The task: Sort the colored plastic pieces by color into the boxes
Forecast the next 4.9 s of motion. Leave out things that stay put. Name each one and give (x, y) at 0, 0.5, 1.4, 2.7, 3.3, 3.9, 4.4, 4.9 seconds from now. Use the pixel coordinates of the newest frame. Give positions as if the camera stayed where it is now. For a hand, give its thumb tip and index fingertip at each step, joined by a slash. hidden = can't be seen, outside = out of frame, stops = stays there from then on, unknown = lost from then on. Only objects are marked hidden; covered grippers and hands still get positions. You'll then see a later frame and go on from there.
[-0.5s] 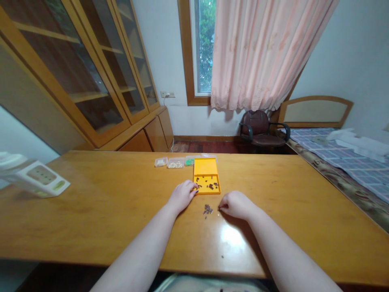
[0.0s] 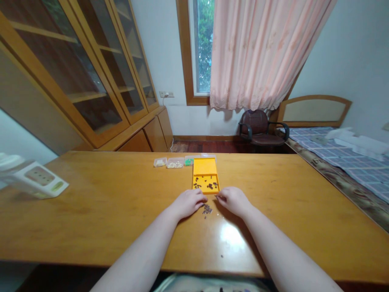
left hand: (203, 203)/(206, 202) (203, 206)/(207, 207) (200, 203)/(202, 204) (199, 202)/(201, 201) (198, 191)/(199, 191) (202, 205)/(207, 206) (202, 206)/(204, 207) (199, 192)/(201, 190)
right hand: (219, 197)/(219, 199) (215, 204)/(211, 204) (212, 209)/(207, 209) (215, 207)/(211, 207) (213, 206)/(212, 208) (216, 194)/(213, 192) (211, 210)/(207, 211) (210, 210)/(207, 210)

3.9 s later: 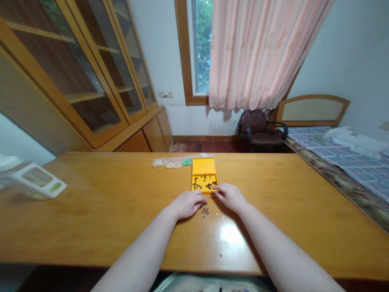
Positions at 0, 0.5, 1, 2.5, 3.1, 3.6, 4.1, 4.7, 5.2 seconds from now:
small brown plastic piece: hidden hidden hidden hidden (204, 212) (200, 187) hidden hidden hidden
small brown plastic piece: hidden hidden hidden hidden (207, 214) (206, 213) (211, 193) (215, 186) (216, 184)
left hand: (201, 205)/(207, 205) (201, 206)/(203, 206) (198, 192)/(200, 189) (198, 194)/(199, 191) (202, 210)/(205, 211) (198, 191)/(200, 189) (203, 225)/(205, 216) (203, 207)/(204, 208) (200, 195)/(196, 173)
right hand: (215, 193)/(213, 192) (210, 210)/(206, 211) (209, 209)/(206, 210) (211, 213)/(208, 214) (212, 199)/(209, 197) (209, 214)/(205, 214) (212, 195)/(210, 195) (217, 188)/(214, 187) (218, 187)/(215, 184)

